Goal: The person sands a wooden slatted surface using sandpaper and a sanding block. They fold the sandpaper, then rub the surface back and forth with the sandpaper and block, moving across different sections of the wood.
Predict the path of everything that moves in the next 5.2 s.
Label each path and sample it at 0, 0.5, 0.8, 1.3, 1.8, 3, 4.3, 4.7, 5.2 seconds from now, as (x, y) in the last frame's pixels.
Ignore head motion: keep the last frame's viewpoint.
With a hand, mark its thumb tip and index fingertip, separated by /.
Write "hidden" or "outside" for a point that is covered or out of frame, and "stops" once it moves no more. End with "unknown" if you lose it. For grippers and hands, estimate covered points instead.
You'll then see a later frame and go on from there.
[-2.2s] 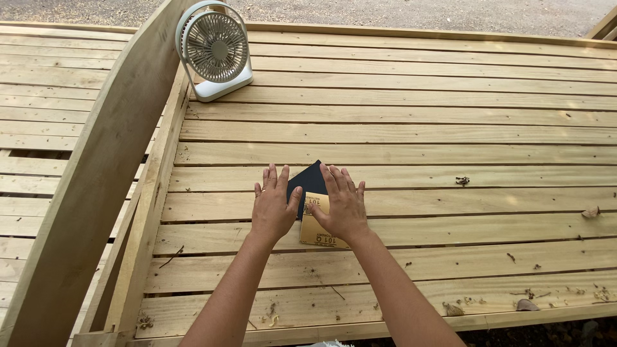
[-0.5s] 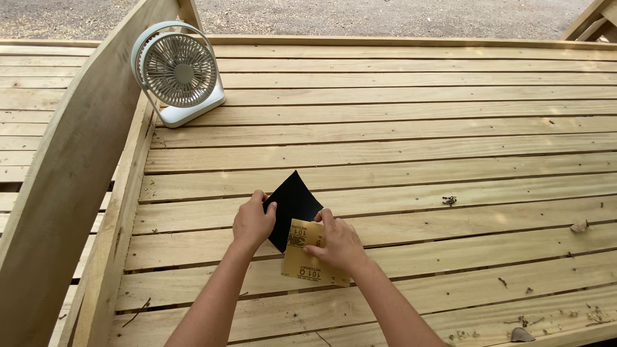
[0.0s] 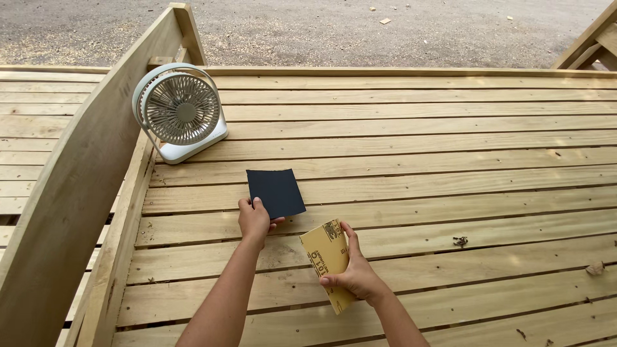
black sandpaper sheet: (277, 193) (271, 176) stops
black sandpaper with tan printed backing: (329, 263) (332, 228) (338, 248) (316, 259) (319, 264) (220, 206) (194, 181) (187, 186) (188, 198)
left hand: (254, 197)/(257, 201) (292, 222)/(280, 198) (227, 259)/(201, 239) (203, 266)/(175, 247) (213, 242)/(186, 220) (170, 179)/(158, 160) (163, 241)/(158, 224) (164, 242)/(150, 221) (159, 222)/(144, 203)
right hand: (317, 284)/(343, 220) (339, 212)/(338, 198) (341, 224)/(330, 215) (345, 257)/(309, 255) (364, 262)/(307, 236) (216, 203)/(214, 202) (174, 196)/(170, 173) (165, 204)/(160, 184) (163, 220)/(159, 197)

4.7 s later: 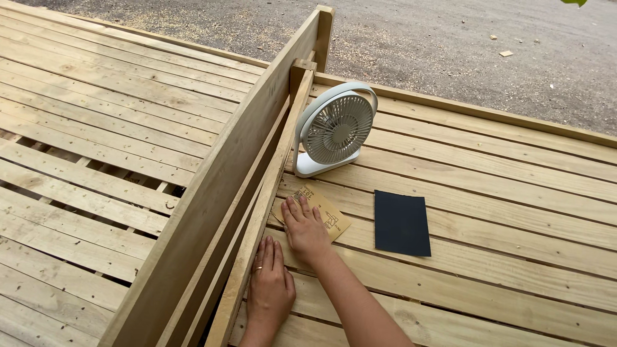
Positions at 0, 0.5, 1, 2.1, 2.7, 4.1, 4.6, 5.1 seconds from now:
black sandpaper with tan printed backing: (312, 214) (311, 226) (319, 244) (316, 211) (325, 221) (444, 324) (453, 331) outside
left hand: (282, 269)/(273, 242) (282, 247)/(271, 222) (280, 250)/(270, 224) (278, 238)/(266, 210) (285, 243)/(277, 221) (302, 324)/(286, 292) (305, 322)/(292, 290) outside
right hand: (287, 226)/(285, 204) (283, 244)/(283, 218) (292, 259)/(291, 234) (289, 224)/(288, 202) (298, 235)/(293, 214) (413, 322)/(417, 295) (434, 346)/(433, 329) outside

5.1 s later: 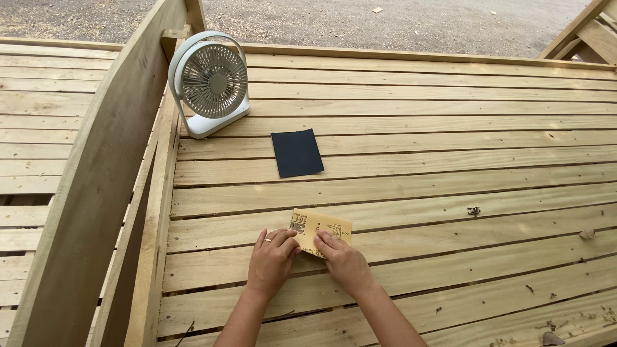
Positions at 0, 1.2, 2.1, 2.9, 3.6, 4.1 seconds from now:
black sandpaper with tan printed backing: (321, 232) (317, 248) (323, 252) (318, 239) (326, 249) (328, 249)
left hand: (299, 248)/(294, 247) (306, 242)/(313, 239) (316, 248)/(327, 241) (311, 233)/(325, 231) (318, 240)/(330, 244) (321, 235)/(334, 242)
right hand: (327, 252)/(317, 236) (341, 274)/(350, 231) (327, 270)/(333, 239) (323, 255)/(322, 227) (340, 205)/(333, 228) (340, 205)/(334, 219)

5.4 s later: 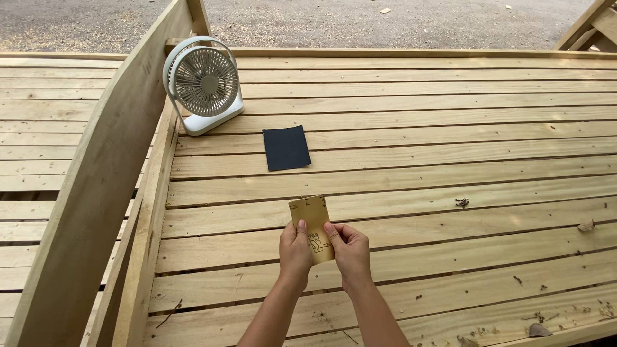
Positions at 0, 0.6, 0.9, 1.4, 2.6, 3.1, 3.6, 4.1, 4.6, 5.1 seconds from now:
black sandpaper with tan printed backing: (312, 228) (359, 201) (369, 208) (369, 221) (434, 217) (429, 213) (439, 219) (437, 229) stops
left hand: (300, 221)/(313, 223) (367, 198)/(363, 200) (375, 197)/(365, 198) (380, 205)/(372, 207) (419, 199)/(415, 203) (407, 196)/(400, 195) (437, 198)/(421, 196) (423, 205)/(425, 194) (430, 201)/(422, 210) (426, 200)/(423, 209)
right hand: (328, 226)/(322, 231) (382, 206)/(379, 215) (388, 209)/(388, 217) (396, 222)/(395, 232) (447, 198)/(446, 206) (444, 188)/(440, 195) (445, 195)/(433, 194) (442, 209)/(434, 201) (437, 203)/(436, 204) (437, 205)/(440, 206)

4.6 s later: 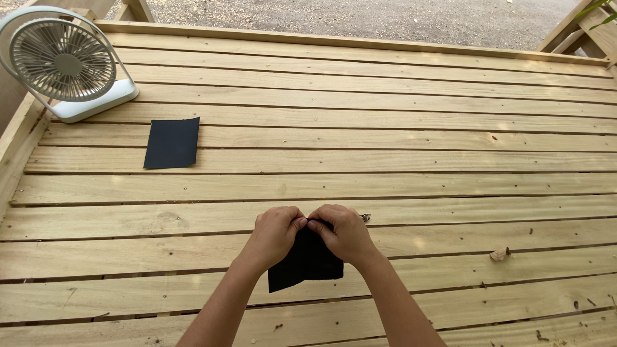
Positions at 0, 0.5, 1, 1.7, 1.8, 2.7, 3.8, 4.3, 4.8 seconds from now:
black sandpaper with tan printed backing: (307, 256) (302, 257) (305, 250) (312, 239) (308, 237) (316, 247) (317, 239) (318, 234) (319, 224)
left hand: (306, 220)/(301, 228) (301, 218)/(300, 228) (299, 214)/(295, 219) (294, 200)/(290, 211) (296, 202)/(296, 208) (298, 208)/(307, 210) (291, 203)/(294, 217) (287, 202)/(293, 223) (279, 194)/(285, 217)
right hand: (310, 223)/(311, 224) (309, 225)/(313, 227) (315, 216)/(317, 222) (330, 198)/(327, 210) (328, 200)/(328, 211) (323, 209)/(321, 216) (337, 200)/(331, 219) stops

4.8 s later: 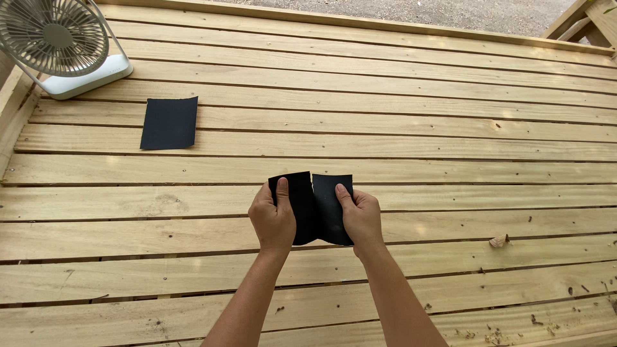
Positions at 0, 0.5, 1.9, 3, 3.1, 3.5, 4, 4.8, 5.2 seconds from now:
black sandpaper with tan printed backing: (323, 209) (339, 204) (412, 195) (89, 254) (49, 271) (55, 256) (11, 265) (30, 223) (102, 172)
torn half of black sandpaper: hidden (292, 201) (364, 246) (364, 246) (364, 246) hidden hidden hidden hidden
left hand: (283, 178)/(288, 201) (278, 176)/(284, 199) (367, 212)/(369, 197) outside outside outside (13, 304)/outside (54, 263)/(33, 249) (83, 242)/(69, 217)
right hand: (339, 184)/(332, 204) (350, 184)/(340, 199) (414, 192)/(415, 193) (84, 252)/(90, 249) (43, 268)/(45, 263) (49, 256)/(58, 259) (9, 263)/(16, 263) (33, 223)/(39, 224) (101, 175)/(102, 174)

